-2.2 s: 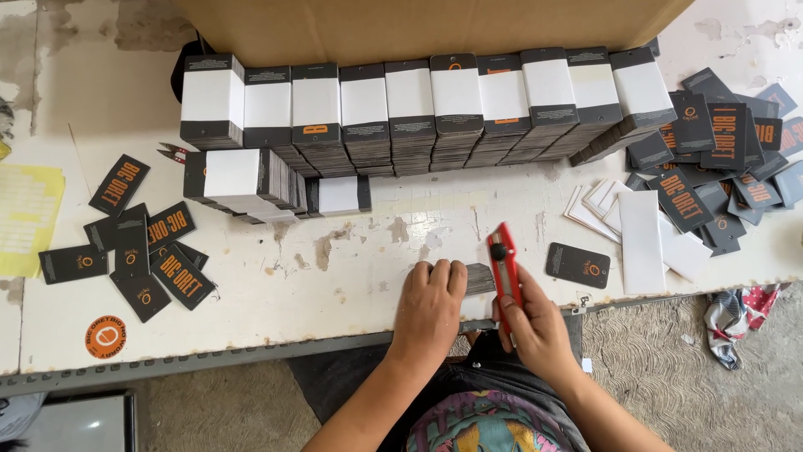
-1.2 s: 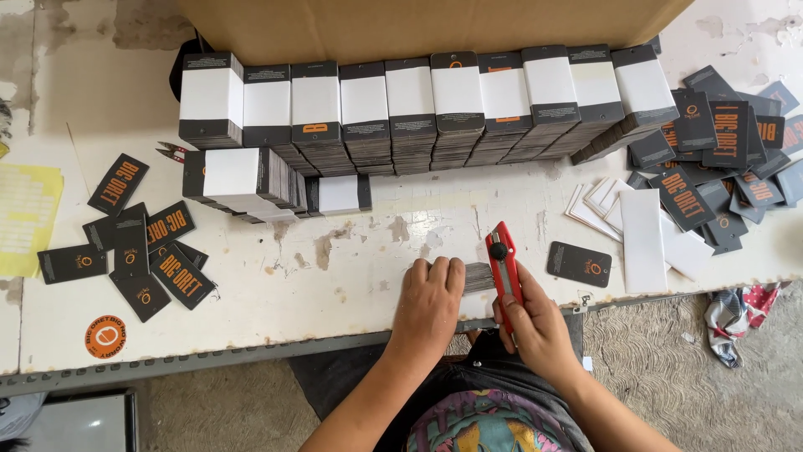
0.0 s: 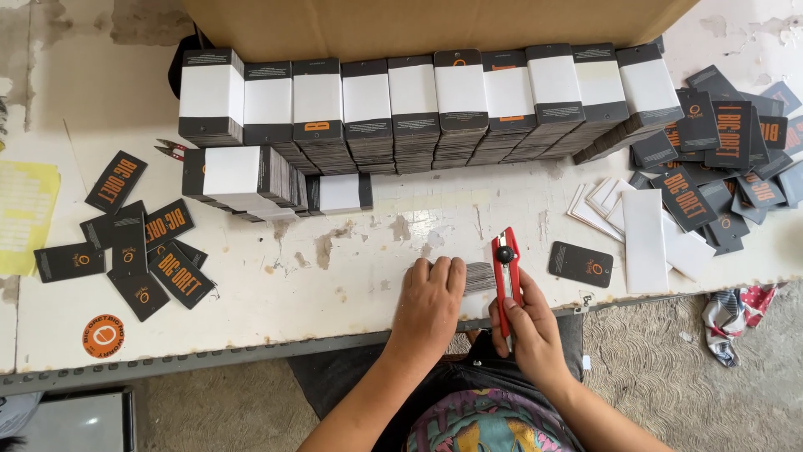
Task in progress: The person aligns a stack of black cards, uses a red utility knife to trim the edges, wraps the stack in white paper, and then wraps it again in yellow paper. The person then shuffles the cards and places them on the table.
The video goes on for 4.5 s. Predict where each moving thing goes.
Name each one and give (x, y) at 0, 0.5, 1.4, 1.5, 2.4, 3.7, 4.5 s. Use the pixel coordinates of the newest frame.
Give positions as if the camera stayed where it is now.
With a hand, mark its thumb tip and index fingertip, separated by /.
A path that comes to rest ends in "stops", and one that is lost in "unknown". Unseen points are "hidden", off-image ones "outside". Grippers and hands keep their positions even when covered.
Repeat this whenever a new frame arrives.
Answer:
red utility knife: (507, 281) (519, 276) (494, 275) (490, 279) (499, 264) (480, 269) (468, 284)
left hand: (446, 283)/(456, 263) (440, 282)/(455, 266) (445, 289)/(454, 265) (447, 289)/(454, 267) (451, 284)/(447, 274) (459, 286)/(447, 274) (457, 289)/(442, 279)
right hand: (508, 300)/(502, 265) (520, 315)/(530, 260) (495, 316)/(508, 260) (490, 317)/(505, 267) (507, 302)/(513, 280) (494, 308)/(509, 308) (482, 325)/(499, 328)

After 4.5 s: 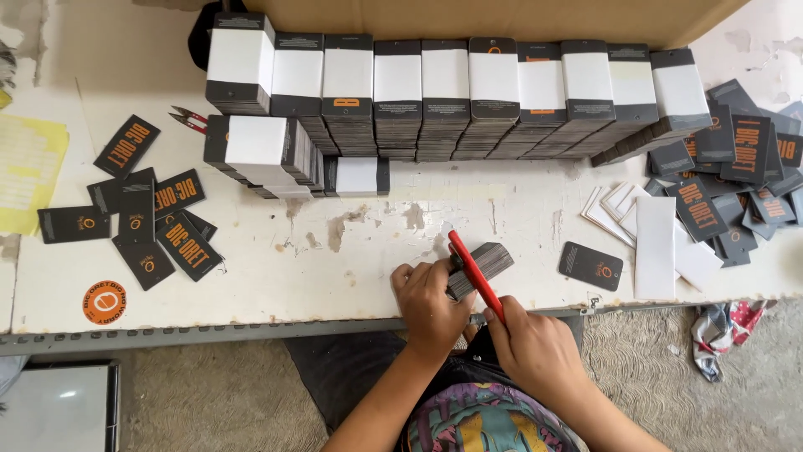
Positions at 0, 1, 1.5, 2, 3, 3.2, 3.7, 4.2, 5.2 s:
red utility knife: (478, 277) (546, 196) stops
white paper strip with yellow printed back: (655, 247) (655, 247) (655, 247) (655, 247) (655, 247) (655, 247) (655, 247) (658, 247) (477, 299)
left hand: (470, 280)/(456, 270) (482, 294)/(467, 268) (507, 324)/(463, 240) (483, 256)/(478, 249) (494, 309)/(466, 249) (473, 250)/(460, 222) (459, 286)/(479, 260) (449, 286)/(479, 263) (457, 290)/(443, 243)
right hand: (492, 318)/(509, 322) (487, 288)/(482, 258) (489, 281)/(484, 259) (495, 265)/(486, 258) (482, 286)/(488, 269) (483, 285)/(487, 268) (489, 281)/(490, 269) (657, 250)/(702, 246) (483, 295)/(482, 313)

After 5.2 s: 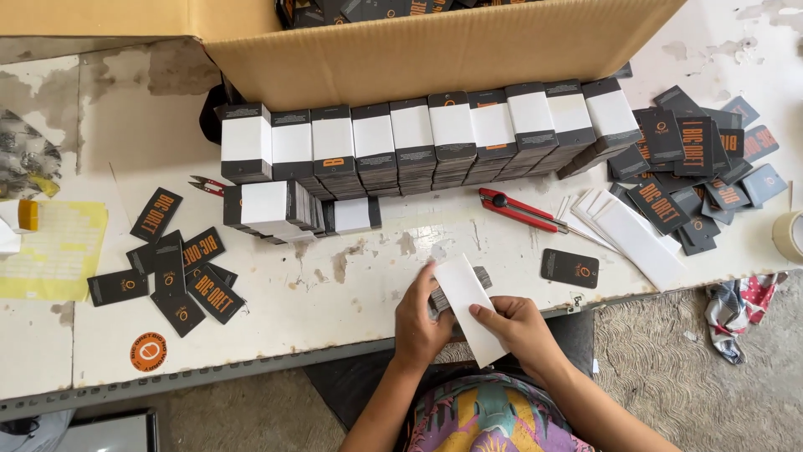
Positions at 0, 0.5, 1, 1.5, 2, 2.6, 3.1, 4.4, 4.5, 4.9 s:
white paper strip with yellow printed back: (469, 310) (471, 309) (469, 308) (465, 302) stops
left hand: (448, 305)/(430, 266) (445, 302)/(448, 276) (439, 304)/(446, 278) (439, 305)/(449, 280) (449, 311)/(447, 286) (459, 304)/(452, 281) stops
right hand: (471, 306)/(472, 322) (477, 296)/(475, 314) (473, 295)/(476, 312) (471, 301)/(485, 308) (471, 298)/(490, 308) (477, 298)/(493, 308) (467, 283)/(483, 282) (460, 285)/(481, 280) (455, 289)/(481, 278) (447, 294)/(482, 281)

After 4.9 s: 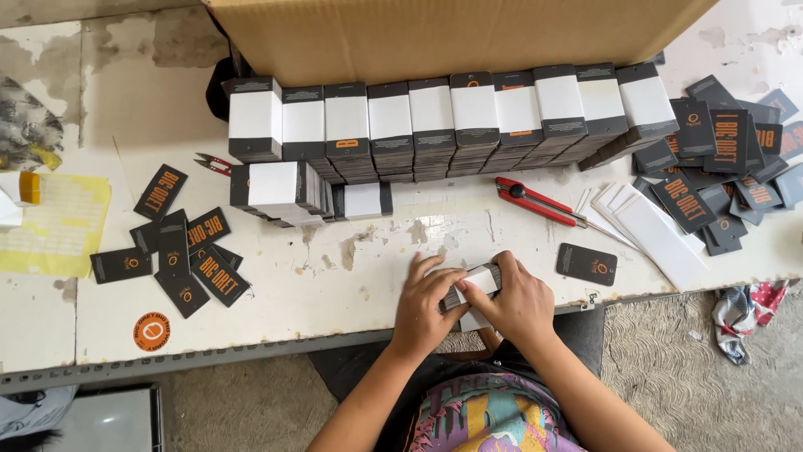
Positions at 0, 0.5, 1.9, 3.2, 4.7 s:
stack of black cards: (470, 286) (469, 287) (470, 276) (479, 324) (483, 368)
white paper strip with yellow printed back: (474, 291) (473, 294) (475, 280) (480, 327) (499, 363)
left hand: (473, 300)/(466, 274) (475, 303)/(466, 275) (473, 291)/(457, 271) (469, 335)/(482, 312) (481, 367)/(485, 364)
right hand: (461, 286)/(496, 274) (467, 278)/(491, 275) (540, 279)/(530, 265) (501, 322)/(506, 315) (495, 419)/(476, 345)

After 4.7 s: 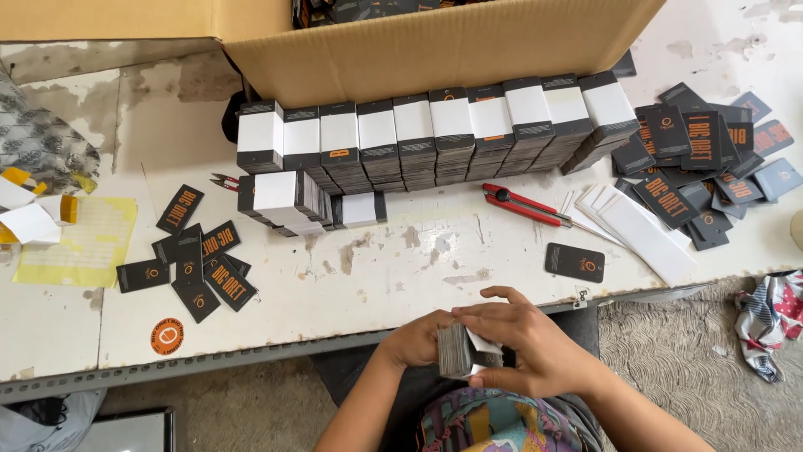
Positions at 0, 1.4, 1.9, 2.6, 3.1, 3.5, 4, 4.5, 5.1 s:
stack of black cards: (464, 350) (456, 292) (461, 295) (462, 300) (472, 274) (453, 310) (457, 298) (457, 301) (451, 297)
white paper strip with yellow printed back: (479, 345) (445, 292) (462, 297) (461, 305) (460, 266) (445, 279) (444, 282) (447, 280) (443, 275)
left hand: (468, 357)/(472, 353) (430, 295)/(441, 278) (453, 295)/(457, 292) (452, 300)/(449, 308) (428, 282)/(426, 269) (424, 277)/(444, 289) (417, 265)/(449, 280) (441, 275)/(453, 283) (441, 273)/(452, 276)
right hand: (468, 387)/(451, 321) (485, 325)/(480, 276) (461, 321)/(472, 269) (468, 303)/(451, 296) (481, 291)/(484, 256) (473, 311)/(457, 300) (467, 309)/(464, 280) (466, 316)/(460, 284) (466, 309)/(451, 277)

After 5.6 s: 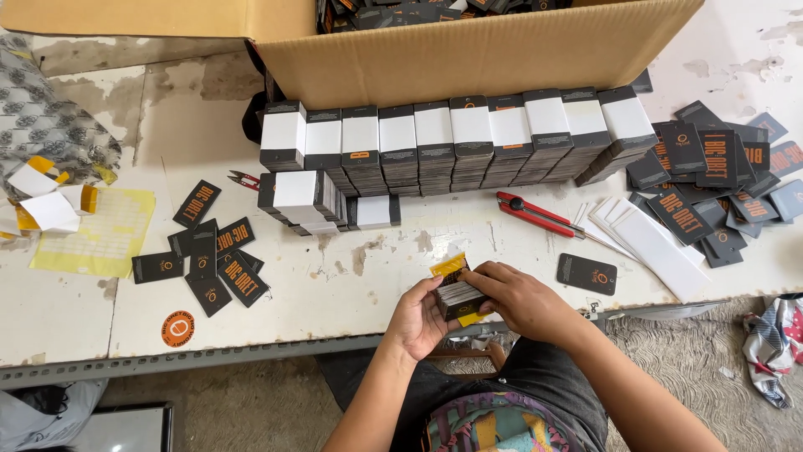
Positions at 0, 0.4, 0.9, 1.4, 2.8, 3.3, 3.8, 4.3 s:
stack of black cards: (463, 298) (463, 301) (464, 296) (461, 298) (469, 283) (485, 264) (471, 276) (443, 262)
white paper strip with yellow printed back: (453, 276) (455, 277) (455, 266) (455, 271) (465, 267) (430, 254) stops
left hand: (439, 276)/(455, 280) (451, 276)/(467, 282) (433, 281)/(462, 275) (454, 290)/(467, 277) (455, 268)/(463, 263) (426, 256)/(388, 231) (498, 308)/(499, 259) (436, 259)/(446, 238)
right hand: (478, 311)/(462, 279) (481, 312)/(463, 281) (482, 308)/(465, 273) (477, 310)/(460, 280) (475, 301)/(475, 269) (506, 263)/(498, 246) (491, 271)/(471, 257) (471, 325)/(487, 238)

